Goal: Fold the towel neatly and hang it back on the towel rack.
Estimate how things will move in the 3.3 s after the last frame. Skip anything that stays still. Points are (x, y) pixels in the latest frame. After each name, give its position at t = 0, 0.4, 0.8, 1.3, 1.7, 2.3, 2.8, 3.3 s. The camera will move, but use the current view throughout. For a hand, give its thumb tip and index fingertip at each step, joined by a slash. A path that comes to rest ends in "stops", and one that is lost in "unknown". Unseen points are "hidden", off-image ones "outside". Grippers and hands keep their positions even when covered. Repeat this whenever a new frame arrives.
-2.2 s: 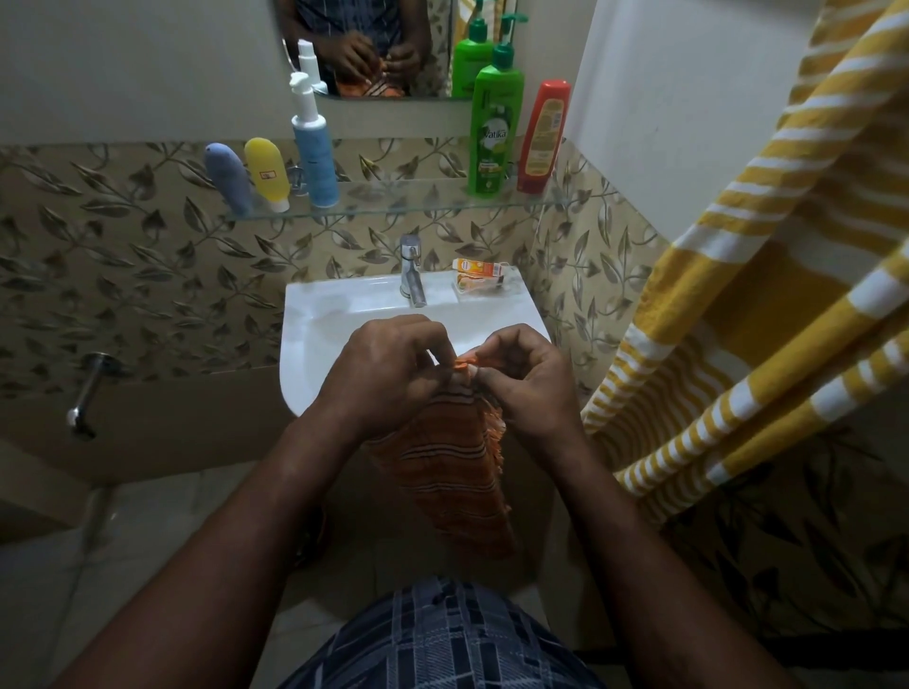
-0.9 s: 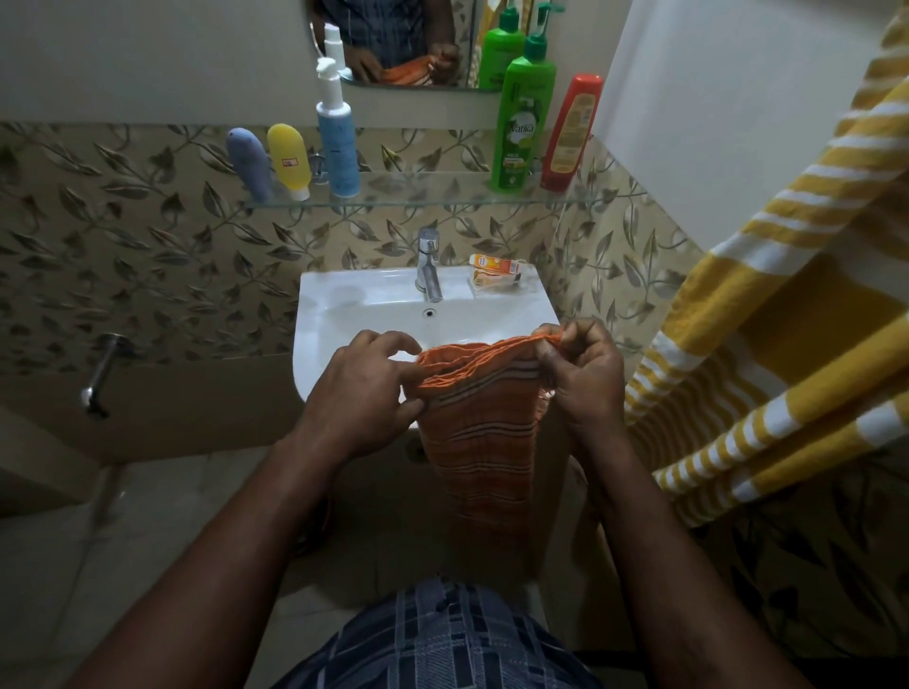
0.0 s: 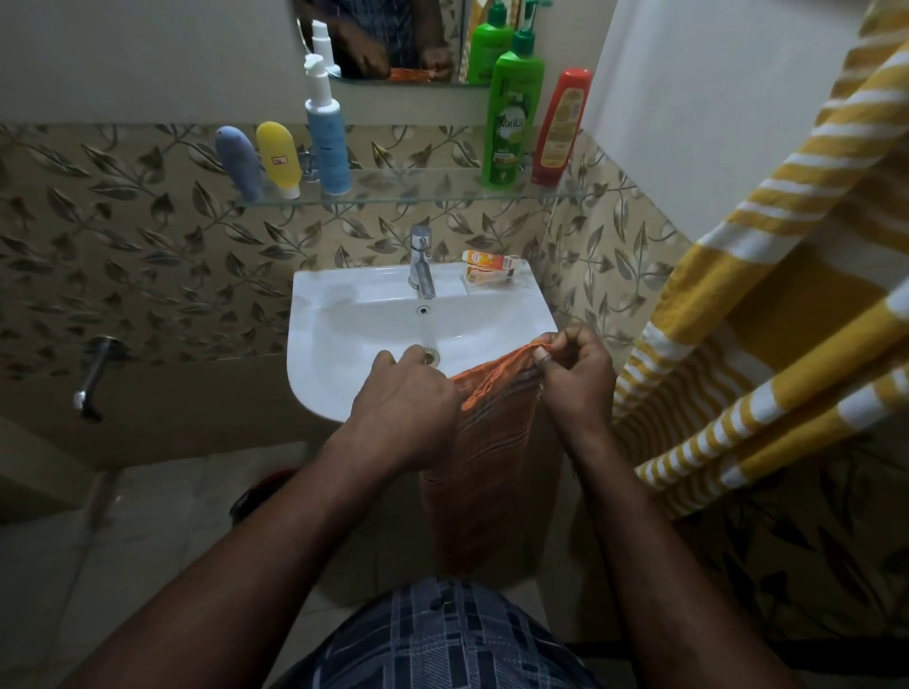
orange striped towel: (483, 440) (497, 442) (492, 421) (480, 406) (499, 382) (472, 374) (476, 368) (473, 407)
left hand: (455, 416)/(444, 413) (485, 411)/(464, 394) (454, 378)/(444, 387) (455, 350)/(426, 282) (465, 310)/(477, 294) (443, 311)/(457, 295) (452, 334)/(460, 320) (443, 317)/(463, 317)
right hand: (538, 353)/(554, 350) (557, 352)/(576, 353) (560, 335)/(580, 332) (563, 309)/(593, 311) (574, 290)/(569, 264) (528, 275)/(527, 264) (531, 283)/(525, 268) (516, 325)/(501, 311)

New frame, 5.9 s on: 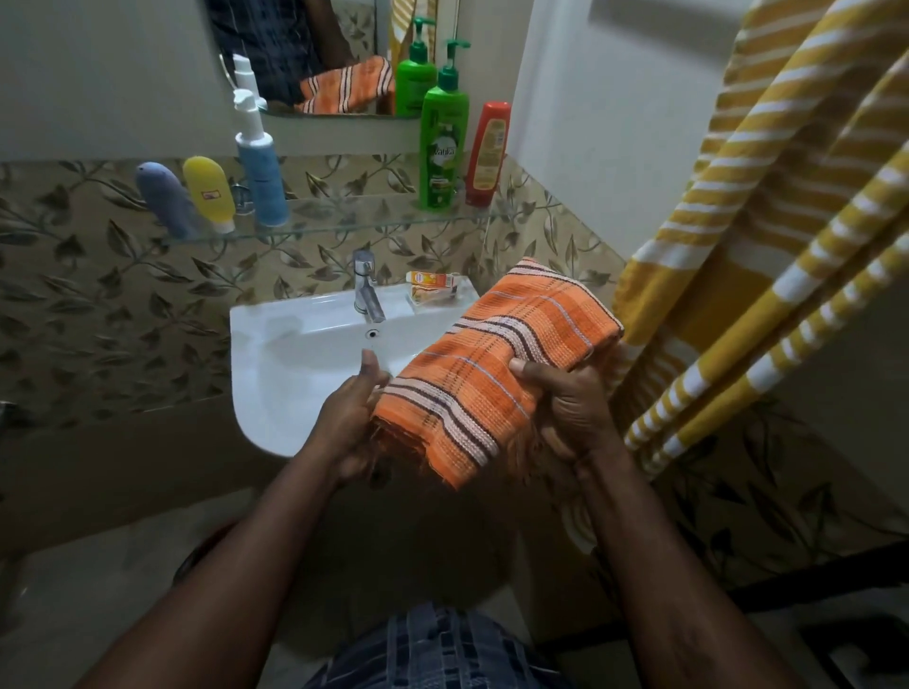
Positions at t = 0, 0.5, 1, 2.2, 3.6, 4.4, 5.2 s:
orange striped towel: (494, 367) (514, 367) (521, 397) (472, 378) (515, 284) outside (531, 51)
left hand: (382, 356)/(401, 381) (403, 378)/(403, 384) (412, 382)/(418, 386) (456, 267)/(477, 287) (499, 201)/(517, 186) outside outside

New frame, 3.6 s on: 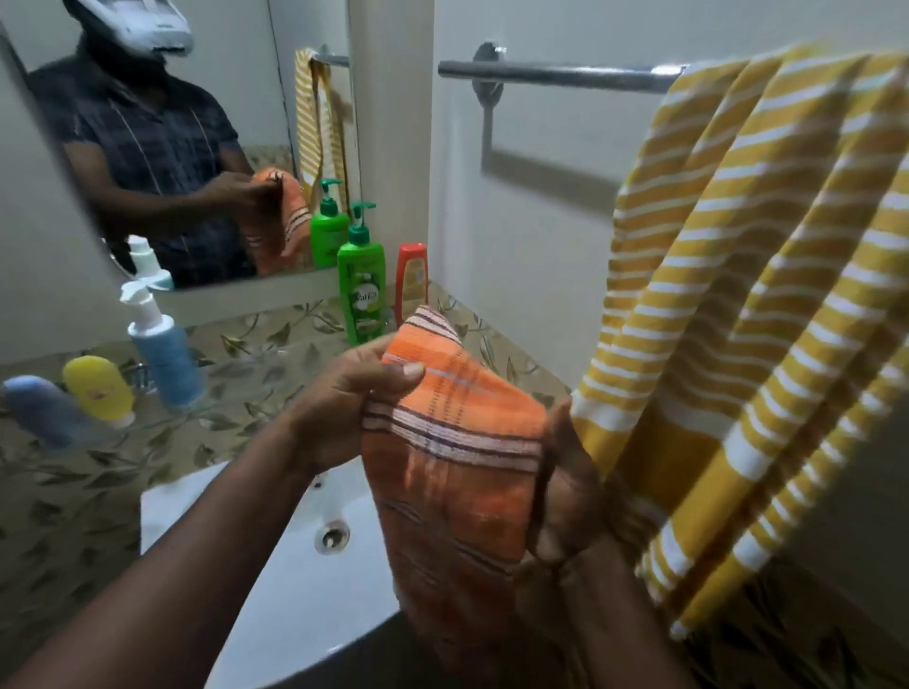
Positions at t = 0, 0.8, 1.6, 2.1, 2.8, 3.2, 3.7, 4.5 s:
orange striped towel: (457, 476) (455, 188) (440, 224) (475, 232) (434, 206) (442, 207) (452, 201) (462, 188)
left hand: (424, 383)/(440, 366) (411, 24)/outside (494, 32)/(488, 71) (452, 130)/(440, 130) (442, 33)/(450, 24) (481, 21)/(475, 41) (477, 23)/(472, 42) (470, 26)/(455, 58)
right hand: (532, 401)/(450, 400) outside (487, 30)/(536, 81) (436, 32)/(508, 85) (462, 99)/(442, 123) (467, 8)/(427, 70) outside (519, 30)/(529, 34)

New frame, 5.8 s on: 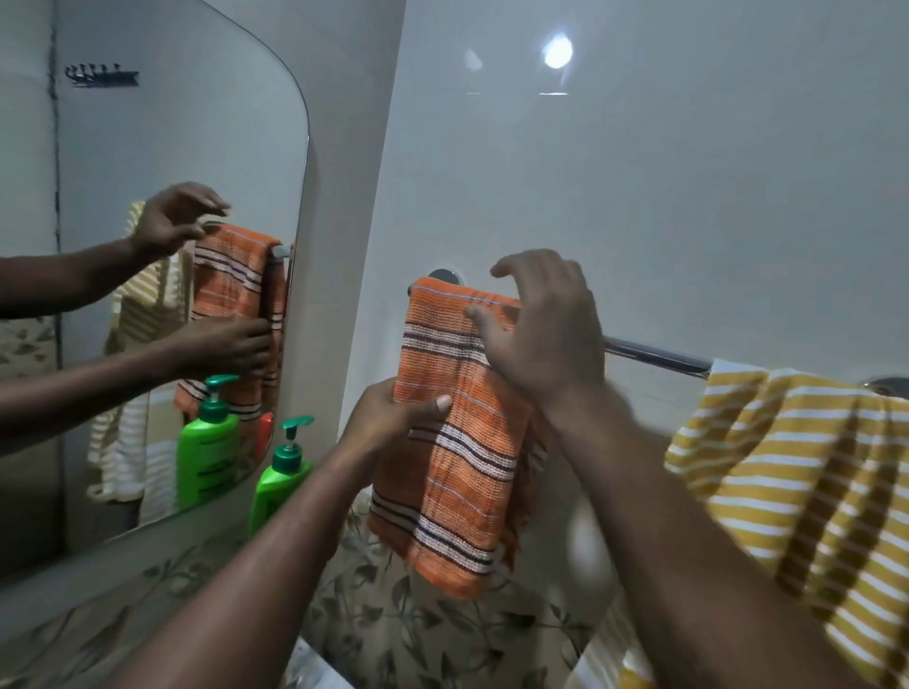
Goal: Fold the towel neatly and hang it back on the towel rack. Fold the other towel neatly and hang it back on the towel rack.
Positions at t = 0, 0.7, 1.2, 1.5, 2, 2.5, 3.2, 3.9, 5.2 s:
orange striped towel: (457, 426) (466, 420) (469, 416) (565, 575) stops
yellow and white striped towel: (795, 511) (795, 511) (795, 511) (795, 511) (803, 607) (820, 657) outside outside outside
left hand: (450, 395)/(444, 388) (437, 487)/(420, 458) (409, 531)/(408, 525) (481, 598)/(475, 613) (717, 588)/(670, 549) (697, 562)/(713, 521) outside unknown
right hand: (471, 305)/(499, 278) (454, 535)/(482, 523) (471, 569)/(495, 557) (527, 601)/(542, 587) (692, 646)/(746, 651) outside outside unknown

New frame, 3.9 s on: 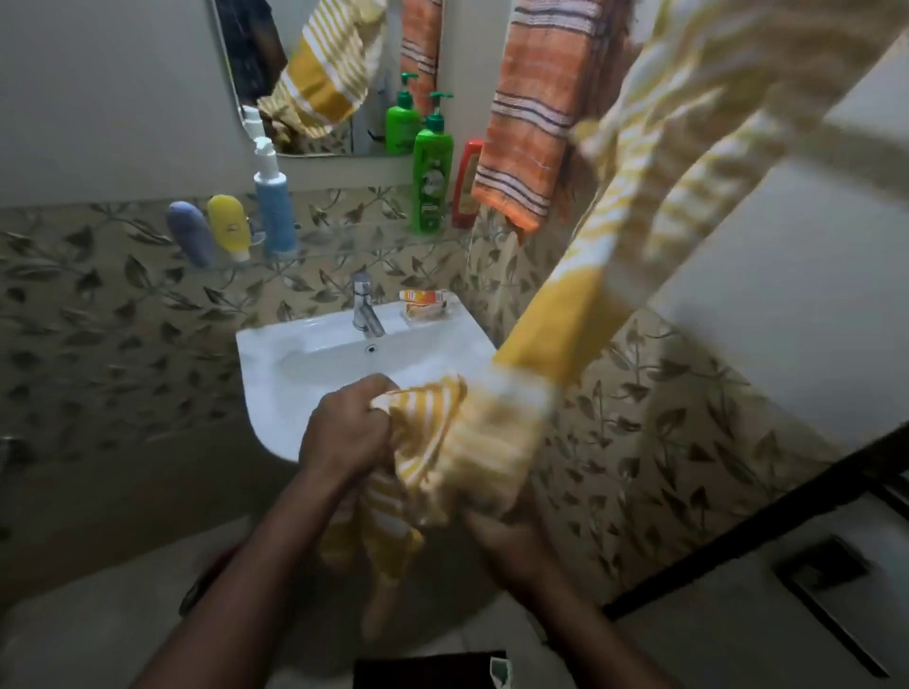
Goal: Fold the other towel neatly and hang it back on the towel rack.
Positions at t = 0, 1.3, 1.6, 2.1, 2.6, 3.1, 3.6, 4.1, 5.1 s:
yellow and white striped towel: (561, 334) (504, 500) (497, 503) (480, 459) (497, 435) (464, 469) (482, 480) (487, 473) (497, 460)
left hand: (388, 417)/(412, 408) (488, 460)/(488, 446) (467, 467)/(469, 445) (421, 385)/(415, 413) (473, 332)/(472, 349) (418, 336)/(426, 356) (476, 367)/(475, 380) (516, 404)/(501, 391) (499, 388)/(491, 401)
right hand: (436, 495)/(449, 476) (502, 453)/(494, 437) (506, 438)/(502, 441) (503, 437)/(511, 446) (502, 362)/(504, 369) (508, 426)/(517, 435) (498, 422)/(505, 416) (519, 394)/(515, 390) (516, 364)/(524, 386)

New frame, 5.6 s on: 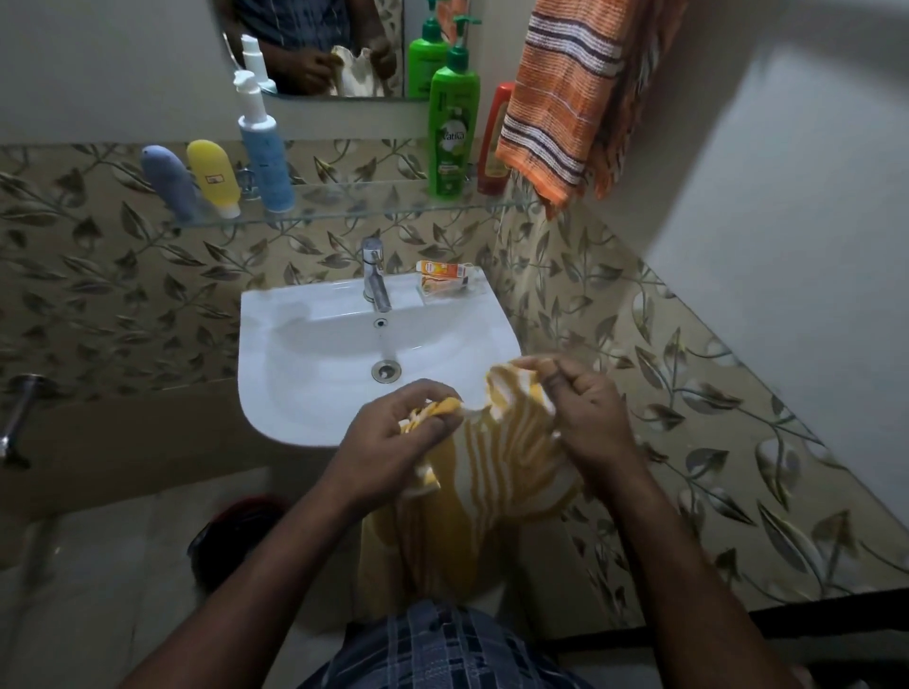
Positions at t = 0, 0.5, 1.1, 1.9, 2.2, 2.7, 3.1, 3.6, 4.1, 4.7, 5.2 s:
yellow and white striped towel: (469, 483) (475, 484) (464, 494) (471, 497) (449, 541) (472, 520) (455, 534) (452, 544) (461, 543) (456, 542) (489, 509)
left hand: (454, 416)/(464, 414) (453, 425)/(434, 426) (435, 391)/(427, 419) (457, 428)/(448, 435) (461, 428)/(455, 432) (450, 430)/(447, 437) (471, 449)/(467, 447) (463, 432)/(458, 451) (453, 442)/(453, 451) (450, 435)/(457, 442) (451, 437)/(450, 443)
right hand: (538, 363)/(513, 367) (548, 361)/(559, 391) (523, 381)/(533, 396) (537, 397)/(529, 398) (437, 461)/(457, 456) (505, 419)/(514, 431) (505, 412)/(511, 418) (455, 471)/(463, 470) (498, 458)/(507, 427) (504, 466)/(514, 423) (575, 414)/(583, 388)

